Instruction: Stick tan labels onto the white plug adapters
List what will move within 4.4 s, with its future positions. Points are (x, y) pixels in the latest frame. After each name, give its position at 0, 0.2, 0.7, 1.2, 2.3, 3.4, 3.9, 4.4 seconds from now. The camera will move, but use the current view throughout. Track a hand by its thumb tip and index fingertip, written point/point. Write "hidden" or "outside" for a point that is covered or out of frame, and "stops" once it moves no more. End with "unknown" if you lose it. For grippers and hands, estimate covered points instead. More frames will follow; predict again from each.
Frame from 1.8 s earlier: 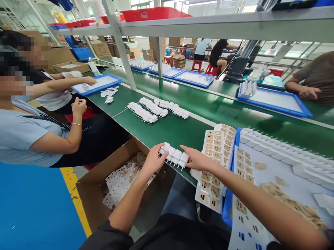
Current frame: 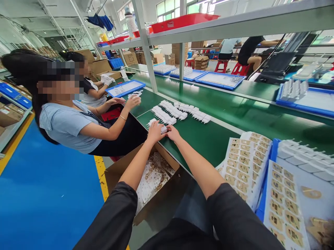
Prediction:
row of white plug adapters: (158, 126) (156, 126) (144, 117) stops
white plug adapter: hidden (163, 130) (182, 165) (184, 165) (160, 128) (152, 119) stops
left hand: (166, 134)/(165, 127) (168, 132)/(166, 128) (174, 156)/(185, 153) (176, 156)/(187, 154) (163, 130)/(162, 126) (163, 128)/(163, 122) (164, 129)/(162, 122) unknown

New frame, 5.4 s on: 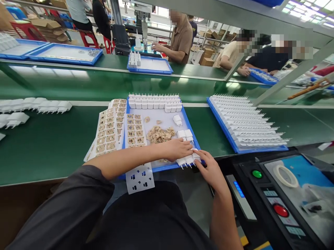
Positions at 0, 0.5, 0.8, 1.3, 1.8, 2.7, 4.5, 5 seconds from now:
row of white plug adapters: (188, 158) (155, 136) (43, 144) outside outside outside outside outside
white plug adapter: hidden hidden hidden (40, 140) (16, 143) outside outside outside
white plug adapter: (177, 120) (177, 120) (177, 120) hidden hidden hidden (182, 117) (67, 134)
pair of white plug adapters: (185, 135) (185, 135) (185, 135) hidden hidden hidden (192, 128) (172, 126)
left hand: (178, 156)/(191, 154) (142, 137)/(158, 128) (32, 155)/(41, 136) outside/(4, 146) outside outside (182, 118)/(183, 120) (58, 140)/(64, 128)

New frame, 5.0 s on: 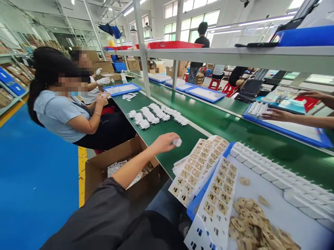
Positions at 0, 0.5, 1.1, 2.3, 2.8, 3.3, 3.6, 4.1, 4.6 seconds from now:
white plug adapter: (177, 142) (149, 128) stops
pair of white plug adapters: (292, 243) (245, 194) (174, 123) hidden hidden hidden hidden hidden hidden
white plug adapter: hidden hidden hidden hidden (293, 199) (300, 201) (298, 199) (287, 203) (229, 228)
partly used sheet of tan labels: (215, 207) (215, 207) (215, 207) (215, 207) (215, 207) (215, 207) (215, 207) (224, 205) (220, 189)
left hand: (173, 143)/(179, 139) (147, 131)/(152, 131) (160, 133)/(164, 131) unknown

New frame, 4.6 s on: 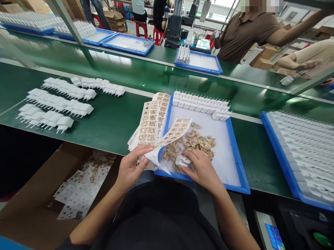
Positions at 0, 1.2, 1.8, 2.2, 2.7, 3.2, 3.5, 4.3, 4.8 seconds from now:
white plug adapter: (183, 160) (218, 163) (225, 164) (225, 164) (225, 164) (225, 164) (225, 164) (225, 164) (228, 167)
partly used sheet of tan labels: (168, 141) (168, 154) (177, 154) (176, 152) (174, 151) (176, 154) (175, 150) stops
tan label: hidden hidden hidden (175, 160) (185, 175) (204, 177) (204, 176) (205, 178) (217, 188)
left hand: (147, 158)/(152, 150) (161, 154)/(159, 144) (170, 159)/(170, 150) (172, 162)/(176, 153) (165, 152)/(173, 148) (171, 148)/(180, 144) (153, 151)/(157, 144) (203, 146)/(206, 143) (222, 167)/(227, 162)
right hand: (181, 164)/(182, 156) (220, 169)/(220, 159) (183, 162)/(180, 155) (180, 161)/(178, 158) (192, 174)/(192, 176) (210, 180)/(211, 180) (210, 179)/(210, 179) (212, 181)/(212, 182) (228, 190)/(226, 191)

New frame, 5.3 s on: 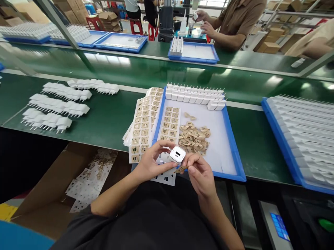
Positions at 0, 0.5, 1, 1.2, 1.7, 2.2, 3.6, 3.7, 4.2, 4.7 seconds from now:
white plug adapter: (177, 155) (155, 158) (155, 160) (155, 160) (156, 160) (154, 159) (158, 155) (158, 155) (139, 143) (75, 122)
tan label: (182, 168) (161, 165) (155, 161) (156, 160) (156, 160) (154, 161) (157, 155) (158, 156) hidden hidden
left hand: (177, 164)/(176, 146) (152, 164)/(155, 149) (151, 165)/(156, 149) (151, 165)/(156, 149) (152, 165)/(156, 149) (152, 164)/(157, 150) (158, 161)/(156, 150) (158, 162)/(157, 150) (137, 146)/(136, 133) (79, 121)/(72, 116)
right hand: (190, 166)/(188, 166) (165, 160)/(167, 160) (162, 156)/(161, 155) (162, 157)/(162, 155) (162, 157)/(161, 156) (161, 154)/(161, 154) (161, 153)/(158, 147) (162, 152)/(160, 148) (197, 144)/(199, 138) (201, 142)/(200, 133)

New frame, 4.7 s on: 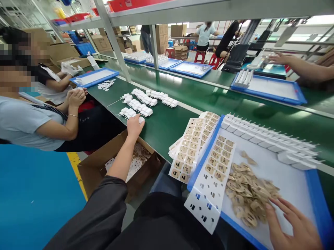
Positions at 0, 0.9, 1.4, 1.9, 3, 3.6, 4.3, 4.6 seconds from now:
white plug adapter: (141, 120) (133, 119) (131, 116) (129, 118) stops
partly used sheet of tan labels: (212, 181) (212, 181) (212, 181) (212, 181) (227, 189) (227, 187) (221, 189) (219, 185)
tan label: hidden hidden hidden hidden hidden hidden (223, 199) (241, 211)
left hand: (144, 121)/(141, 115) (137, 121)/(134, 117) (133, 118)/(132, 114) (142, 120)/(141, 116) (218, 175)/(222, 159) (215, 175)/(209, 157) unknown
right hand: (267, 204)/(271, 192) (263, 206)/(262, 198) unknown

